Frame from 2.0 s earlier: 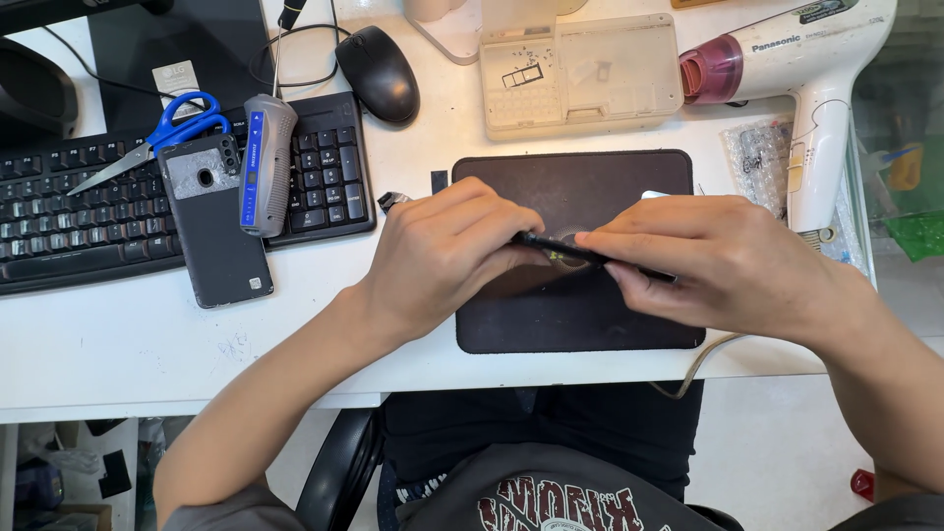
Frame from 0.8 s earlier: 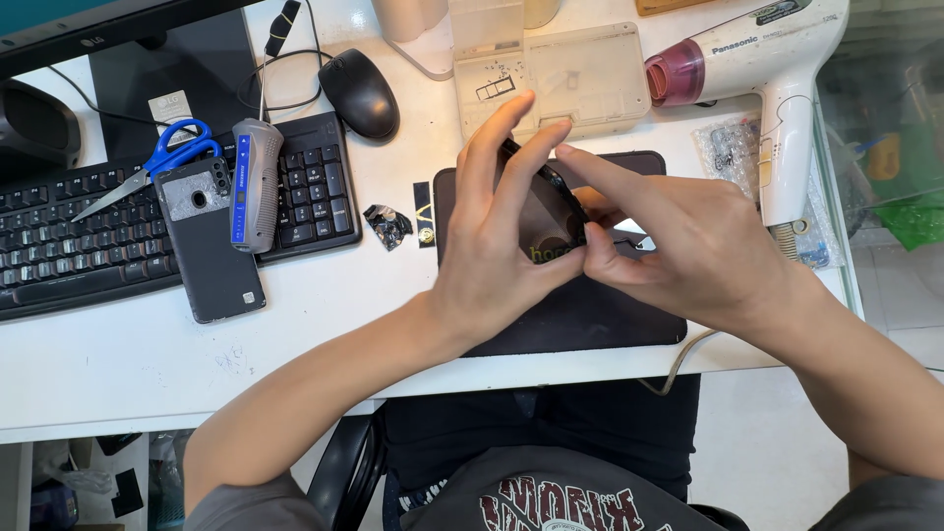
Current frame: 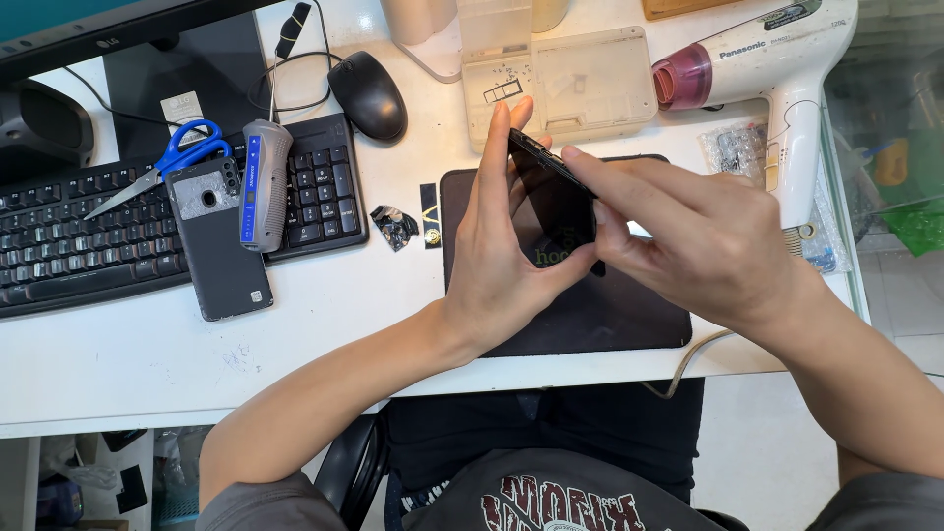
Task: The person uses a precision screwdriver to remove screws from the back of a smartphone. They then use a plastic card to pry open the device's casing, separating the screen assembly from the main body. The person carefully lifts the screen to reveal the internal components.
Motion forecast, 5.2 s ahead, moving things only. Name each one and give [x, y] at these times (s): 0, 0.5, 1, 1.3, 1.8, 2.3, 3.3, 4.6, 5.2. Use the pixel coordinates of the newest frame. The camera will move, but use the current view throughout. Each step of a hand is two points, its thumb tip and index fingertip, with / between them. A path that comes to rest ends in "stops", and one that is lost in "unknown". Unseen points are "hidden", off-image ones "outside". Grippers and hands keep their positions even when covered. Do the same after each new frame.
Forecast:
smartphone main body with screen: [555, 199] [561, 215] [587, 235] [597, 247] [606, 263] [617, 266] [595, 245] [589, 257] [592, 255]
black phone midframe with silver plate: [561, 186] [569, 203] [596, 229] [606, 243] [615, 262] [623, 265] [598, 242] stops
left hand: [599, 246]/[500, 116] [597, 261]/[523, 130] [618, 283]/[557, 157] [615, 286]/[569, 167] [617, 276]/[587, 199] [614, 281]/[605, 219] [609, 256]/[636, 209] [561, 255]/[582, 161] [564, 254]/[595, 168]
right hand: [605, 196]/[573, 149] [628, 244]/[596, 186] [650, 265]/[617, 208] [655, 258]/[621, 212] [662, 278]/[643, 227] [662, 289]/[640, 241] [673, 277]/[651, 234] [638, 290]/[607, 243] [610, 257]/[585, 226]

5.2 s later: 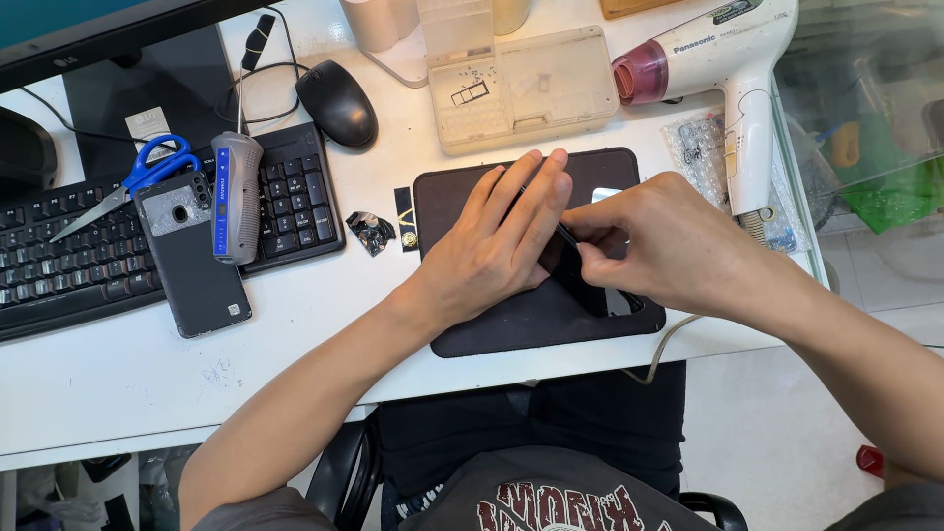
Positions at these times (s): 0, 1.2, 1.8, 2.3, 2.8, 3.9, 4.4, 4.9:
smartphone main body with screen: [566, 254] [563, 260] [547, 246] [552, 252] [552, 246] [562, 245] [577, 234] [583, 266]
black phone midframe with silver plate: [571, 245] [569, 249] [549, 238] [569, 251] [570, 245] [575, 233] [597, 226] [588, 256]
left hand: [541, 255]/[560, 168] [548, 263]/[530, 150] [540, 261]/[504, 146] [579, 274]/[522, 169] [591, 269]/[479, 157] [571, 291]/[527, 160] [559, 289]/[539, 184] [551, 263]/[580, 214]
right hand: [583, 254]/[558, 226] [582, 258]/[551, 223] [559, 246]/[534, 223] [540, 211]/[504, 179] [543, 190]/[519, 160] [595, 232]/[557, 203] [632, 226]/[578, 154] [626, 251]/[611, 234]

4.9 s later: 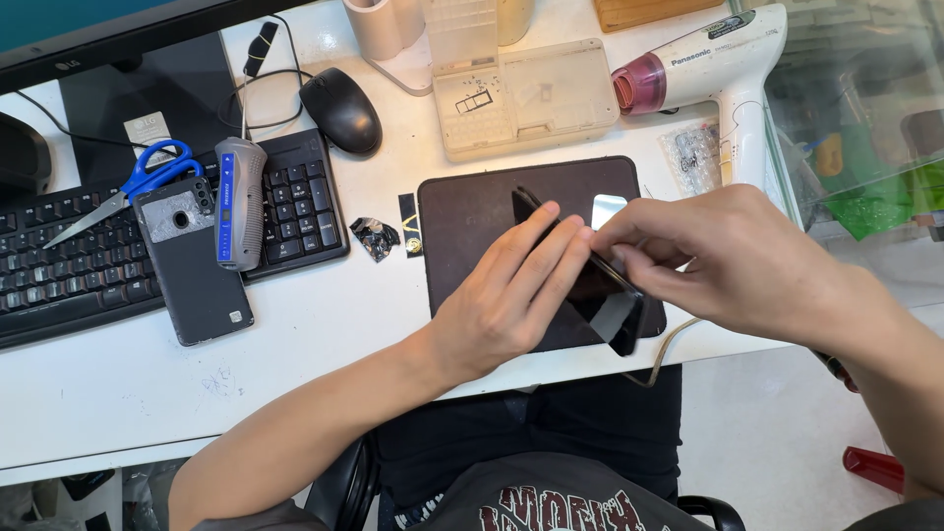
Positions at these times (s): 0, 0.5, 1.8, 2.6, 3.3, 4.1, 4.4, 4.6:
smartphone main body with screen: [587, 276] [535, 204] [497, 194] [459, 169] [503, 223] [477, 221] [495, 217] [497, 217]
black phone midframe with silver plate: [592, 265] [542, 202] [506, 190] [463, 163] [513, 219] [487, 214] [501, 214] [501, 214]
left hand: [554, 272]/[584, 224] [544, 276]/[522, 154] [494, 213]/[504, 149] [423, 163]/[472, 124] [493, 239]/[516, 171] [476, 244]/[483, 173] [498, 252]/[486, 171] [501, 250]/[482, 169]
right hand: [630, 261]/[614, 244] [617, 282]/[596, 185] [561, 296]/[563, 182] [602, 247]/[592, 227] [581, 257]/[582, 240] [480, 99]/[475, 91] [517, 255]/[495, 165] [516, 285]/[489, 182]

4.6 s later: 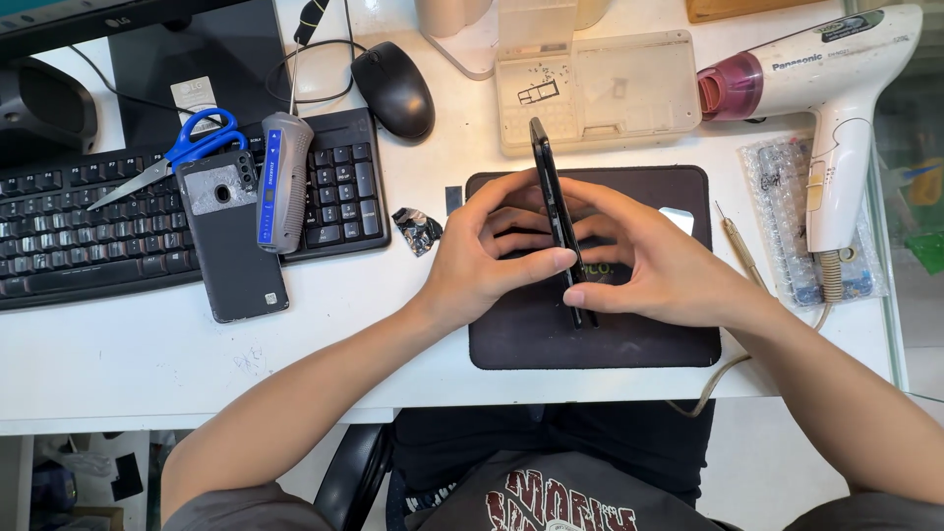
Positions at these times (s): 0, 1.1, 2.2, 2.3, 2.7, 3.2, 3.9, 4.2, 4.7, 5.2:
smartphone main body with screen: [558, 224] [541, 219] [544, 234] [546, 235] [528, 215] [543, 228] [547, 233] [551, 238] stops
black phone midframe with silver plate: [565, 223] [623, 197] [661, 143] [669, 126] [639, 100] [637, 103] [637, 79] stops
left hand: [561, 262]/[544, 172] [547, 253]/[541, 172] [544, 257]/[550, 184] [539, 250]/[558, 191] [490, 189]/[564, 196] [496, 194]/[577, 200] [494, 208]/[580, 216] [501, 224]/[573, 231] [514, 238]/[567, 212] [530, 244]/[569, 213]
right hand: [572, 299]/[552, 186] [659, 260]/[610, 174] [683, 173]/[657, 140] [686, 158]/[668, 117] [663, 126]/[697, 54] [615, 220]/[654, 98] [631, 207]/[644, 189] [594, 220]/[619, 140] [567, 209]/[595, 138] [570, 203]/[586, 129]

